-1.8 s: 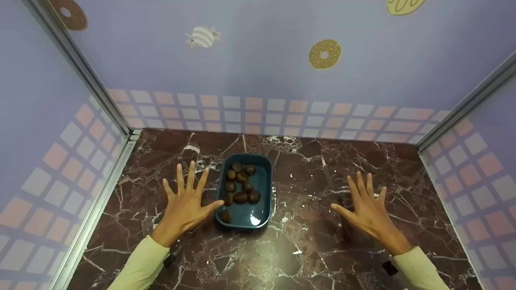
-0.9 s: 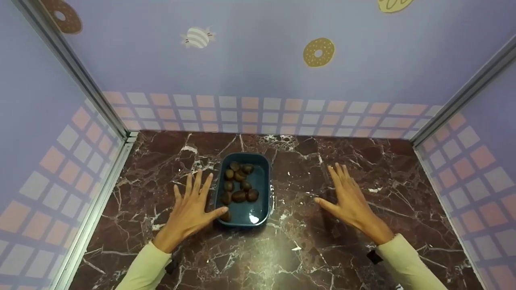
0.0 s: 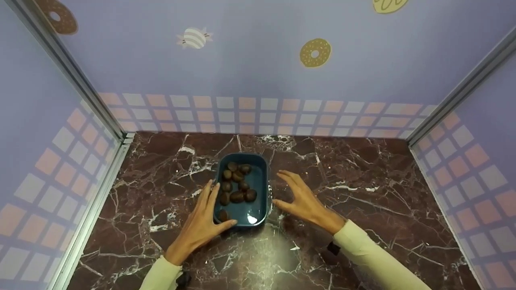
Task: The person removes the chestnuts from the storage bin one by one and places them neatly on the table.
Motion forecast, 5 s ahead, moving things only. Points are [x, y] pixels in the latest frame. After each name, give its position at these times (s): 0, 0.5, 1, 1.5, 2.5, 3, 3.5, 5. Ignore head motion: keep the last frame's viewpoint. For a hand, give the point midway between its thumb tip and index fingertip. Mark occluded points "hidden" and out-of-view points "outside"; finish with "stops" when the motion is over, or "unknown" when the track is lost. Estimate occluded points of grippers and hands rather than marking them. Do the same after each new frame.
brown chestnut: [250, 195] [250, 195] [250, 195] [250, 195] [253, 193] [275, 186] [291, 188] [301, 185]
right hand: [272, 184] [253, 190] [248, 189] [247, 192] [252, 190] [273, 185] [290, 186] [298, 182]

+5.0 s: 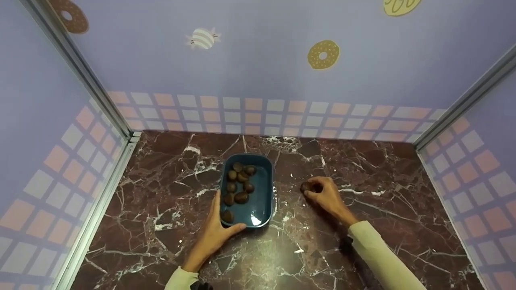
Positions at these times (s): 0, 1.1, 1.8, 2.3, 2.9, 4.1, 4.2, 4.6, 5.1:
brown chestnut: [241, 197] [241, 197] [241, 197] [241, 197] [241, 200] [259, 205] [262, 207] [275, 204] [297, 193]
right hand: [303, 184] [273, 182] [251, 188] [241, 194] [240, 196] [258, 203] [261, 204] [273, 202] [295, 193]

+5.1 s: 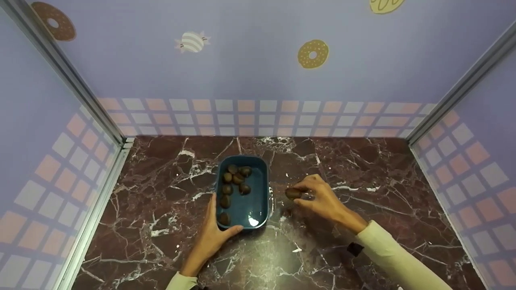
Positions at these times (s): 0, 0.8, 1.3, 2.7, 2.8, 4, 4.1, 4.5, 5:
brown chestnut: [293, 193] [315, 189] [318, 188] hidden hidden [317, 186] stops
right hand: [291, 192] [313, 186] [317, 185] [292, 176] [287, 176] [250, 183] [248, 183] [244, 182] [241, 182]

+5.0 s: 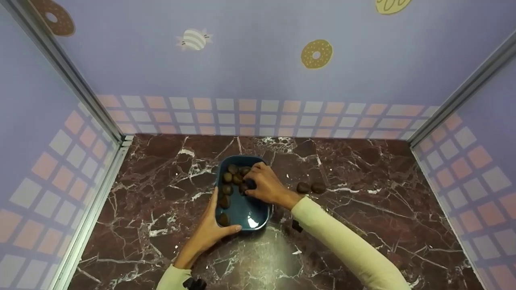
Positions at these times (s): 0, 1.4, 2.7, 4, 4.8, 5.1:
brown chestnut: [244, 188] [256, 183] [313, 187] [333, 189] stops
right hand: [241, 182] [254, 180] [310, 185] [331, 187] [331, 181] [322, 177]

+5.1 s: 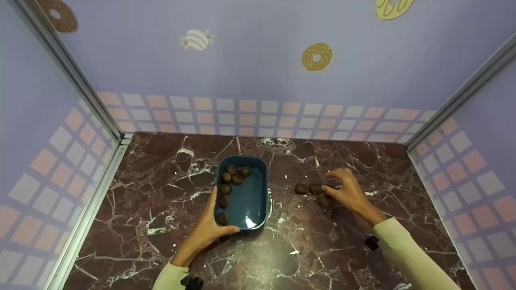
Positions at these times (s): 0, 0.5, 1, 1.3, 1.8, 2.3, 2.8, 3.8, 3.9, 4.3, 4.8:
brown chestnut: [222, 219] [222, 219] [222, 219] [222, 219] [222, 219] [222, 219] [222, 219] [222, 219] [222, 219] [225, 215] [247, 199]
right hand: [320, 179] [297, 181] [278, 186] [267, 188] [247, 196] [236, 201] [232, 205] [221, 217] [221, 218] [224, 213] [245, 198]

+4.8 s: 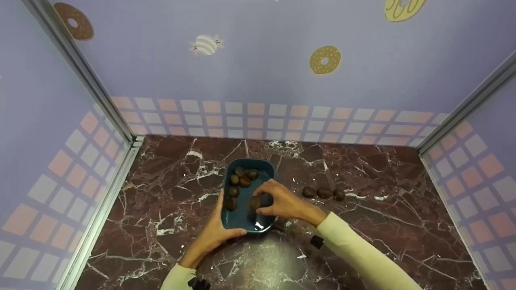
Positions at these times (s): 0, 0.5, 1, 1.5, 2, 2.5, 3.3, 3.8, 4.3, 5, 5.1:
brown chestnut: [255, 202] [280, 195] [310, 192] [335, 190] [355, 195] [358, 198] [354, 197] stops
right hand: [252, 201] [277, 194] [306, 191] [332, 189] [351, 193] [353, 196] [350, 194] [349, 191] [334, 188] [306, 183] [301, 182]

